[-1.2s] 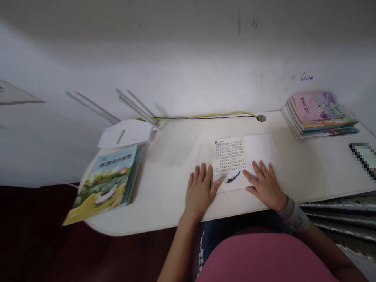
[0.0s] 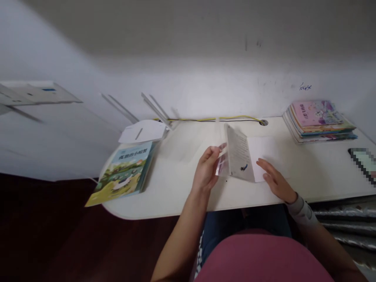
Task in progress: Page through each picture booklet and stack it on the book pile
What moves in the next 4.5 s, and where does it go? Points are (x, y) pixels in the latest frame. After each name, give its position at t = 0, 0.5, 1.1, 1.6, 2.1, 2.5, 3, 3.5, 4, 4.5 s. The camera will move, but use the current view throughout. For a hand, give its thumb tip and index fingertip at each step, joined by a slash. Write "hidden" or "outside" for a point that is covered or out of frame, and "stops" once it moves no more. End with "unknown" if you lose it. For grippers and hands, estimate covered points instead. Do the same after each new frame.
green picture booklet: (247, 157) (271, 161) (268, 160) (267, 157) (263, 161) (260, 162) (258, 162) (260, 164) stops
clear plastic book cover: (242, 158) (251, 163) (248, 163) (248, 164) (247, 163) (246, 164) stops
left hand: (223, 149)/(221, 155) (211, 168)/(211, 173) (262, 185)/(251, 166) (263, 186)/(252, 167) (233, 174)/(228, 160) (231, 177)/(221, 160) (235, 179)/(223, 163) stops
right hand: (264, 173)/(258, 158) (287, 170)/(283, 157) (287, 168)/(289, 157) (289, 159)/(283, 148) (242, 165)/(238, 154) (237, 166)/(232, 157) (240, 148)/(243, 132) (244, 148)/(244, 140) (242, 150)/(243, 144) (241, 151)/(242, 146)

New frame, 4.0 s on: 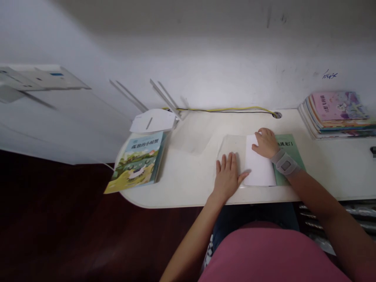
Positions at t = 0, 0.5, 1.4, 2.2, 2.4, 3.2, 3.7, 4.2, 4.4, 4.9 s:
right hand: (254, 144)/(255, 138) (253, 145)/(254, 139) (252, 144)/(251, 141) (252, 143)/(242, 140) (251, 143)/(243, 139) (253, 151)/(246, 146) (250, 146)/(246, 141) (258, 148)/(247, 144) (252, 150)/(247, 142) (246, 152)/(244, 138)

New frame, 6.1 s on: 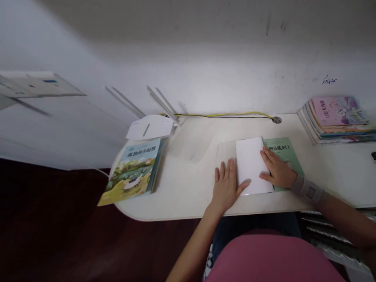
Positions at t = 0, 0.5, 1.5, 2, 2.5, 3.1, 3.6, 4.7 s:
left hand: (247, 183)/(233, 161) (242, 181)/(229, 160) (238, 181)/(226, 162) (219, 174)/(221, 165) (219, 176)/(224, 167) (217, 161)/(225, 150) (219, 154)/(225, 146) (221, 187)/(221, 185)

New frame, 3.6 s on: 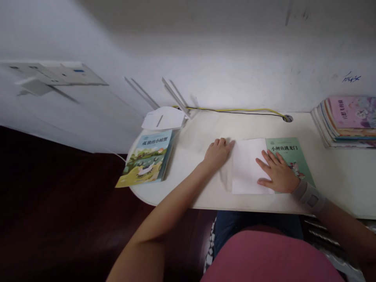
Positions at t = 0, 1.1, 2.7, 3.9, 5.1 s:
green picture booklet: (270, 165) (270, 165) (298, 163) (267, 156) (267, 156)
clear plastic book cover: (265, 165) (267, 166) (298, 163) (268, 155) (267, 156)
left hand: (227, 149)/(233, 142) (227, 181)/(227, 179) (302, 172)/(298, 147) (246, 134)/(246, 129) (256, 147)/(250, 139)
right hand: (258, 181)/(257, 160) (254, 182)/(259, 161) (323, 185)/(319, 169) (286, 135)/(283, 136) (273, 149)/(272, 142)

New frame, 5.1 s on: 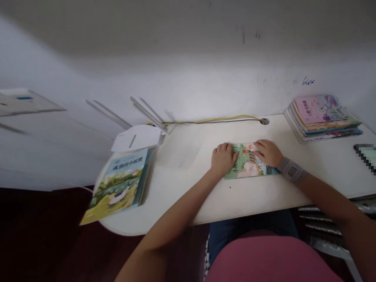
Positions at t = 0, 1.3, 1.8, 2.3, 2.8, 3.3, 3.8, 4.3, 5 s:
green picture booklet: (250, 160) (250, 155) (251, 159) (251, 160) (251, 160) (281, 120) (321, 104) (323, 105) (323, 108)
clear plastic book cover: (250, 160) (250, 155) (251, 159) (251, 160) (251, 160) (281, 120) (321, 104) (323, 105) (323, 108)
left hand: (238, 153)/(232, 146) (228, 143)/(227, 145) (230, 147)/(228, 146) (238, 143)/(230, 147) (232, 163)/(228, 164) (255, 132)/(250, 132) (301, 111)/(302, 110) (302, 108)/(298, 104) (186, 158)/(183, 153)
right hand: (255, 152)/(253, 146) (270, 138)/(268, 140) (265, 142)/(266, 138) (260, 147)/(259, 147) (261, 146)/(259, 147) (267, 140)/(264, 140) unknown

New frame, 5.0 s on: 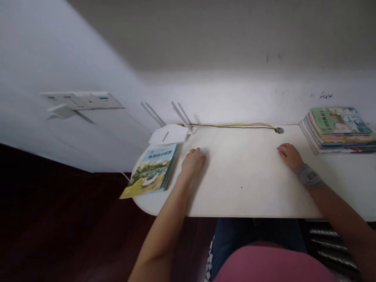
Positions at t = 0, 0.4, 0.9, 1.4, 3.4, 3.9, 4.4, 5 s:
light blue picture booklet: (152, 168) (152, 168) (152, 168) (152, 168) (254, 161) (243, 166) (244, 167) (252, 165)
clear plastic book cover: (207, 149) (216, 137) (260, 140) (267, 167) (260, 164) stops
left hand: (206, 155)/(204, 151) (209, 147)/(210, 142) (232, 159)/(236, 155) (230, 178)/(234, 173) (239, 162)/(241, 161) (226, 169)/(227, 165) (231, 176)/(225, 166) (269, 181)/(268, 158)
right hand: (280, 151)/(276, 150) (273, 154)/(270, 146) (297, 173)/(290, 157) (281, 192)/(279, 176) (276, 188)/(274, 174) (276, 189)/(274, 173) (253, 201)/(253, 179) (272, 189)/(272, 175)

